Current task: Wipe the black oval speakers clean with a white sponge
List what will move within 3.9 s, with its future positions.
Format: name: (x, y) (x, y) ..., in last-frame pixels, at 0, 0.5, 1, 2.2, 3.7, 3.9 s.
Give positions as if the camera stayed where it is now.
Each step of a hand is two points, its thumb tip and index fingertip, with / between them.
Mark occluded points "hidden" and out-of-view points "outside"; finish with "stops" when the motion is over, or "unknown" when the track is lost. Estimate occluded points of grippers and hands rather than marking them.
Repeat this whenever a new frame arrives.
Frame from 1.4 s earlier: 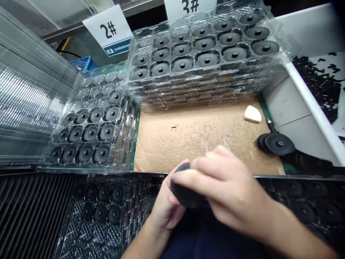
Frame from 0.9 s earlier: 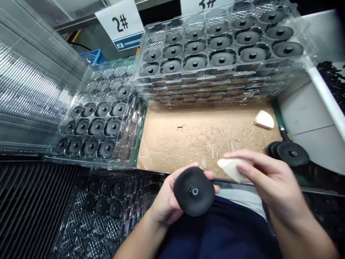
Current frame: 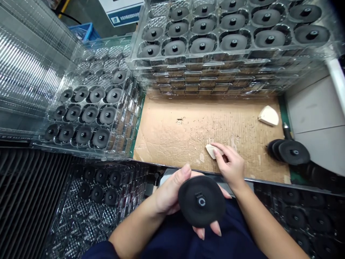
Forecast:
black oval speaker: (202, 201) (201, 200) (203, 207) (200, 188) (189, 177) (190, 175)
white wedge sponge: (212, 151) (212, 151) (212, 151) (216, 148) (197, 168) (185, 165)
left hand: (191, 162)/(231, 203) (189, 162)/(227, 201) (192, 168)/(230, 206) (188, 159)/(218, 192) (186, 192)/(186, 154) (191, 188)/(188, 151)
right hand: (215, 150)/(210, 146) (215, 150)/(210, 146) (215, 150)/(210, 146) (217, 148)/(216, 139) (208, 168)/(186, 169) (211, 169)/(187, 173)

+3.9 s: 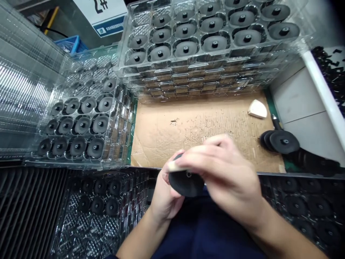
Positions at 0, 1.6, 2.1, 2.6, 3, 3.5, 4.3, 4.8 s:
black oval speaker: (187, 176) (181, 183) (189, 187) (184, 177) (180, 170) (182, 175) (183, 179) (184, 181)
white wedge sponge: (177, 166) (208, 156) (184, 176) (166, 171) (186, 164) (222, 172) (174, 194) (205, 146)
left hand: (187, 189)/(183, 153) (161, 189)/(183, 161) (177, 188)/(197, 166) unknown
right hand: (203, 168)/(180, 174) (210, 156)/(203, 151) (201, 184)/(179, 185) (199, 174)/(177, 177) (201, 171)/(183, 164) (218, 171)/(209, 160) (195, 192)/(174, 192) (205, 148)/(196, 144)

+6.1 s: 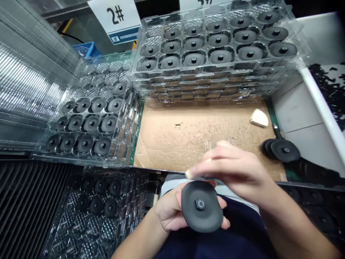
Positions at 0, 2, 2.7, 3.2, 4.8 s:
black oval speaker: hidden hidden (187, 166) (192, 175) (186, 189)
white wedge sponge: (193, 175) (190, 157) (182, 175) (205, 176) (175, 178)
right hand: (206, 178)/(191, 182) (201, 161)/(184, 163) (192, 175)/(177, 172) (211, 176)/(195, 174) (197, 189)/(177, 189)

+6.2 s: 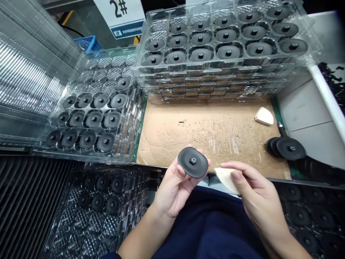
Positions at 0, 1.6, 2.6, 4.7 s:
black oval speaker: (193, 163) (206, 185) (199, 179) (195, 182)
white wedge sponge: (229, 179) (197, 165) (231, 156) (178, 168)
left hand: (184, 164)/(192, 150) (207, 193)/(206, 162) (190, 192)/(200, 156) (183, 178)/(200, 165)
right hand: (226, 173)/(220, 167) (220, 168)/(197, 168) (229, 156)/(222, 145) (201, 165)/(182, 165)

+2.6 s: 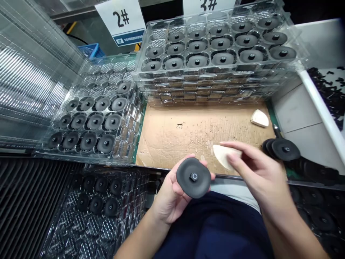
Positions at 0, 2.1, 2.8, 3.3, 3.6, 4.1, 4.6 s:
black oval speaker: (194, 178) (190, 180) (184, 173) (185, 179) (185, 183) (188, 190) (196, 196)
white wedge sponge: (226, 157) (174, 168) (201, 147) stops
left hand: (185, 188)/(195, 156) (178, 177)/(196, 165) (199, 197)/(158, 147) (203, 208)/(164, 151) (200, 211)/(168, 149) (198, 213)/(185, 150) (211, 226)/(195, 155)
right hand: (224, 156)/(217, 146) (195, 163)/(178, 164) unknown

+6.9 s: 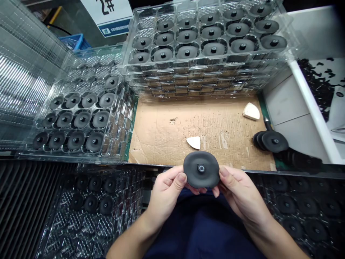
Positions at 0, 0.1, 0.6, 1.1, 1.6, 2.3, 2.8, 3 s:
black oval speaker: (202, 170) (202, 170) (200, 168) (200, 167) (201, 169) (202, 172) (197, 170) (194, 168)
left hand: (187, 173)/(201, 183) (187, 172)/(202, 182) (187, 170)/(203, 181) (188, 172)/(200, 180) (191, 177)/(201, 178) (197, 187)/(201, 176) (186, 178)/(198, 164) (183, 172)/(199, 166)
right hand: (219, 168)/(218, 194) (219, 168)/(219, 195) (216, 166)/(215, 193) (215, 163)/(214, 189) (215, 162)/(216, 188) (215, 162)/(213, 187) (209, 165)/(212, 190) (204, 163)/(210, 192)

